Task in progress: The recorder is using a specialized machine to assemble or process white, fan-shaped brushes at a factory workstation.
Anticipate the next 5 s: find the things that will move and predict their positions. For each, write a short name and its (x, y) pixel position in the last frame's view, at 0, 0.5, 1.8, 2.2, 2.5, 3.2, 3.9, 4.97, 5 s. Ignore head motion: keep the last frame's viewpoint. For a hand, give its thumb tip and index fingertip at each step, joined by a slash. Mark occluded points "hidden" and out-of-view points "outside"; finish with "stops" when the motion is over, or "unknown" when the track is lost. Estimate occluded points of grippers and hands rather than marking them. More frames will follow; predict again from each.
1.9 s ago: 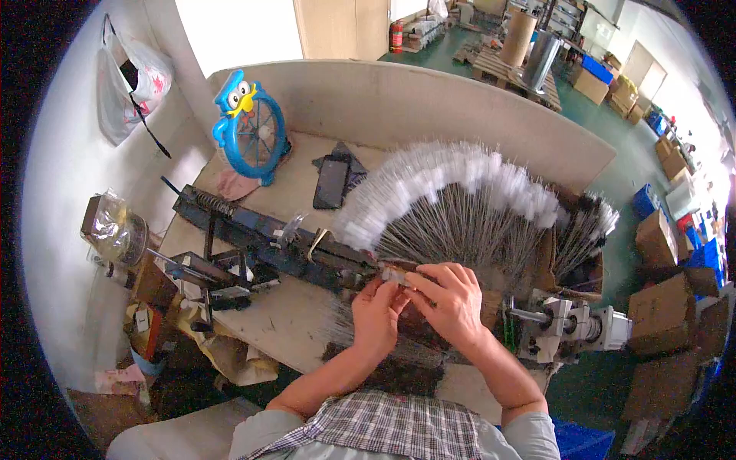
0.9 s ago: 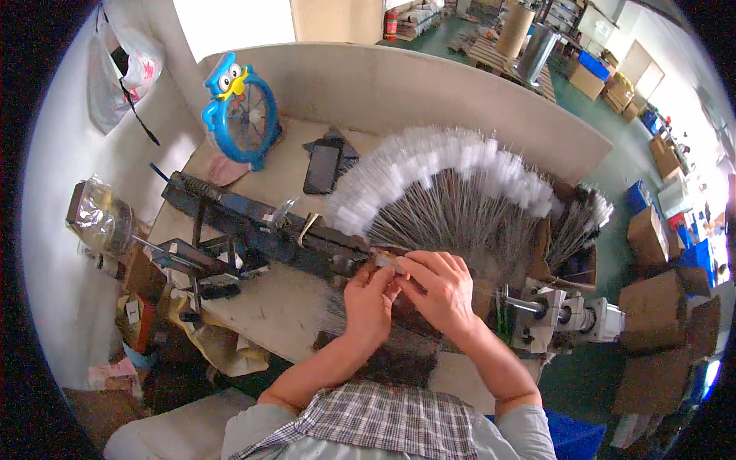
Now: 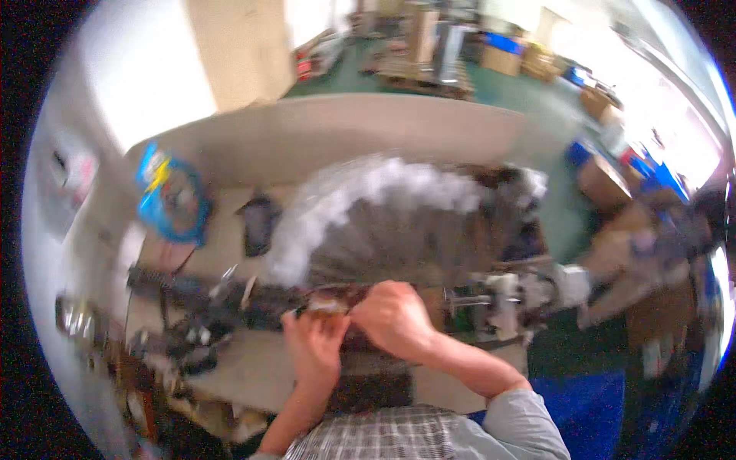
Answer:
white clamp lever handle: hidden (308, 335) (268, 322) (264, 331) (264, 331) (264, 331) (264, 331) (310, 336) (309, 335)
wire-stem brush with white bristles: (328, 304) (367, 334) (367, 334) (367, 334) hidden hidden hidden hidden hidden
wire-stem brush with white bristles: hidden hidden hidden hidden (444, 231) (367, 246) hidden hidden hidden
left hand: (288, 315)/(318, 305) (202, 355)/(216, 360) (250, 308)/(273, 319) (313, 365)/(329, 380) (413, 332)/(414, 306) (395, 278)/(394, 273) (348, 339)/(360, 348) (305, 321)/(307, 319) (305, 317)/(308, 314)
right hand: (363, 324)/(360, 317) (384, 361)/(383, 351) (410, 362)/(404, 352) (489, 336)/(483, 326) (509, 313)/(502, 297) (432, 290)/(428, 277) (344, 319)/(343, 311) (308, 313)/(312, 307) (311, 313)/(315, 306)

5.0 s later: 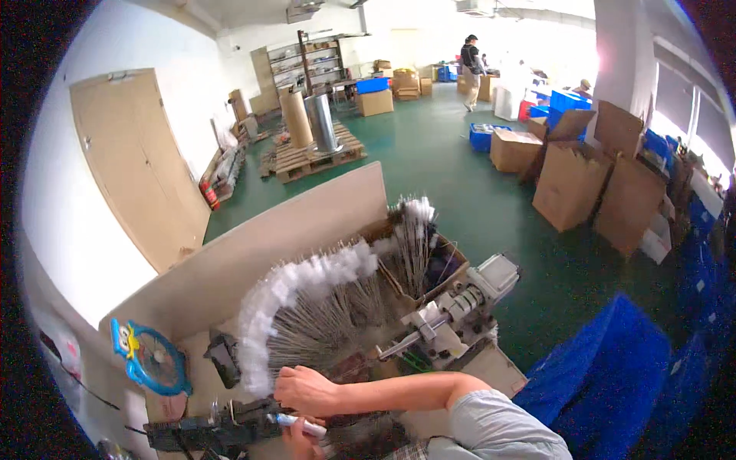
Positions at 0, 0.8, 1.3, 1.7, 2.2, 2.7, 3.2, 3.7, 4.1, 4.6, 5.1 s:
small yellow bristle comb: hidden hidden hidden hidden (311, 383) (325, 389) (290, 395) (297, 398) (292, 398) (290, 394) hidden
wire-stem brush with white bristles: hidden hidden hidden hidden hidden (316, 386) (282, 398) stops
left hand: (294, 412)/(297, 409) outside outside (300, 445)/(285, 430) (321, 407)/(311, 401) (314, 388)/(320, 390) (288, 404)/(296, 404) (284, 404)/(300, 401) (282, 409)/(293, 400) (293, 401)/(297, 397) (287, 407)/(294, 403)
right hand: (289, 407)/(289, 400) (304, 409)/(293, 397) (324, 421)/(321, 415) (309, 392)/(304, 384) (323, 383)/(319, 377) (333, 383)/(327, 378) (293, 396)/(289, 390) (295, 393)/(295, 391) (294, 403)/(286, 390) (310, 398)/(300, 390) (302, 406)/(285, 394)

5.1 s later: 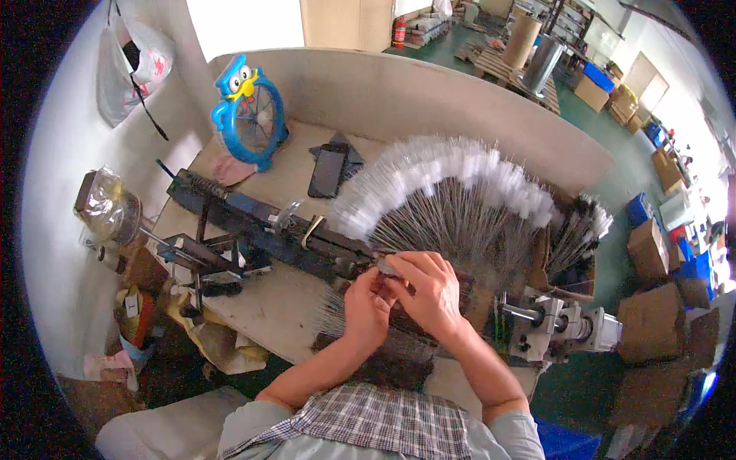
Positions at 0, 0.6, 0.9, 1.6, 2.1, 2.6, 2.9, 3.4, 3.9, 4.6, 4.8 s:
white clamp lever handle: (376, 301) (376, 301) (376, 301) (376, 301) (376, 301) (376, 301) (376, 301) (381, 302) (320, 275) stops
wire-stem brush with white bristles: (386, 266) (390, 266) (389, 265) (392, 268) (398, 267) (409, 270) (409, 270) (409, 270) (409, 270) hidden hidden
wire-stem brush with white bristles: hidden hidden hidden hidden hidden hidden hidden hidden (558, 328) (427, 270) (418, 289)
black metal machine lever: (192, 313) (192, 313) (192, 313) (192, 313) (192, 313) (194, 288) (190, 292) (191, 312) stops
left hand: (373, 269)/(384, 270) (384, 272)/(387, 268) (387, 273)/(385, 269) (387, 273)/(389, 266) (357, 268)/(378, 267) (204, 297)/(197, 282) (185, 291)/(193, 292) (387, 298)/(390, 301) (391, 330)/(400, 347) (440, 255)/(445, 245) (392, 316)/(396, 304)
right hand: (395, 283)/(393, 260) (404, 283)/(407, 266) (403, 286)/(405, 266) (415, 288)/(419, 268) (432, 300)/(434, 290) (435, 353)/(436, 346) (450, 355)/(450, 349) (461, 355)/(456, 345) (576, 349)/(574, 340) (496, 296)/(495, 289) (459, 299)/(459, 294)

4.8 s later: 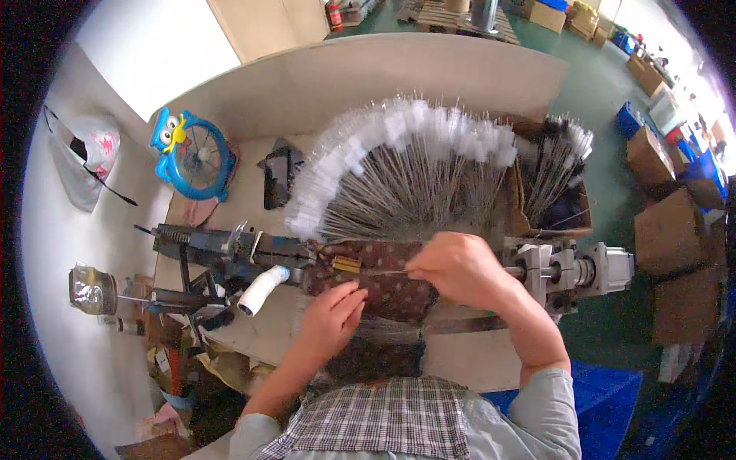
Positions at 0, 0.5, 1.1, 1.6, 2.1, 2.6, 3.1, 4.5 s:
small yellow bristle comb: (346, 264) (345, 264) (344, 263) (356, 275) (361, 297) (384, 261) (376, 267) (353, 257)
white clamp lever handle: (262, 289) (262, 289) (330, 293) stops
wire-stem brush with white bristles: (379, 273) (417, 265) (398, 262) (381, 260) (381, 260) (371, 257) (340, 257) (340, 254)
left hand: (361, 306)/(362, 293) (291, 295)/(306, 288) (341, 282)/(345, 278) (274, 289)/(280, 290) (232, 302)/(238, 302) (367, 268)/(377, 268) (342, 265)/(350, 264) (337, 263)/(338, 260)
right hand: (417, 275)/(416, 269) (330, 259)/(334, 261) (368, 281)/(356, 271) (372, 285)/(357, 268) (369, 299)/(359, 289) (396, 267)/(395, 255) (388, 269)/(385, 259) (366, 271)/(352, 253)

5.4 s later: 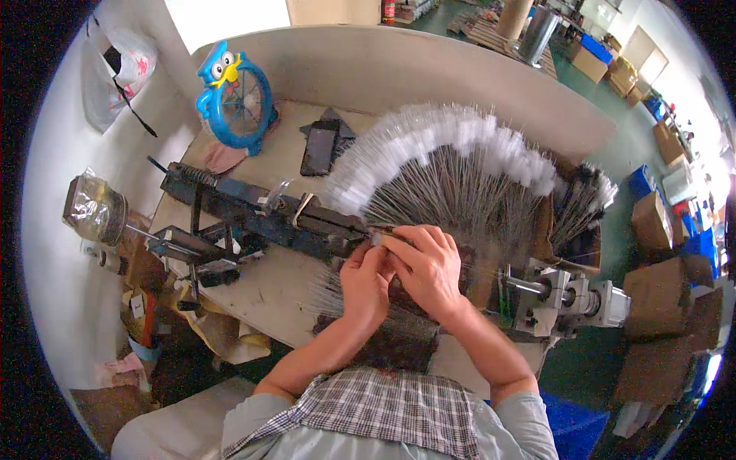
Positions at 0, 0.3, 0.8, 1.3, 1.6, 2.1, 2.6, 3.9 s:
small yellow bristle comb: (388, 235) (388, 238) (388, 244) (389, 250) stops
wire-stem brush with white bristles: (377, 238) (381, 239) (385, 238) (387, 245) (386, 241) (399, 246) (399, 246) hidden
black metal machine lever: (187, 305) (187, 305) (187, 305) (187, 305) (187, 305) (180, 286) (189, 306) (189, 306)
left hand: (378, 247)/(382, 242) (374, 248)/(382, 245) (384, 245)/(385, 240) (344, 242)/(380, 239) (348, 259)/(369, 253) (171, 281)/(183, 288) (301, 280)/(309, 275) (463, 231)/(469, 222)
right hand: (396, 255)/(391, 239) (394, 257)/(391, 237) (402, 257)/(399, 238) (424, 269)/(425, 259) (437, 274)/(438, 260) (434, 326)/(436, 320) (454, 316)/(453, 311) (496, 264)/(494, 261)

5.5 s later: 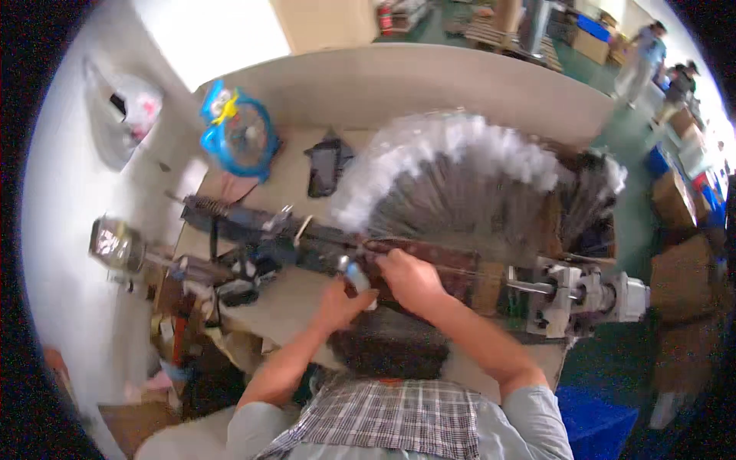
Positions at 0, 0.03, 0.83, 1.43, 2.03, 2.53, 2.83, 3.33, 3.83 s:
small yellow bristle comb: hidden hidden (401, 280) (432, 273) (393, 252) (390, 258) (388, 254) (385, 247) (383, 249)
wire-stem brush with white bristles: hidden hidden (390, 256) (419, 262) (380, 250) (378, 252) (374, 252) (379, 253) (381, 254)
left hand: (365, 288)/(352, 284) (359, 287)/(345, 284) (284, 287)/(289, 292) (415, 267)/(421, 266) (377, 259)/(387, 264) (361, 256)/(381, 257) (375, 259)/(380, 256) stops
right hand: (389, 275)/(383, 261) (389, 279)/(382, 264) (419, 284)/(408, 273) (445, 275)/(441, 264) (395, 252)/(396, 246) (384, 262)/(385, 242) (390, 266)/(384, 252) (396, 268)/(389, 252) (394, 266)/(392, 250)

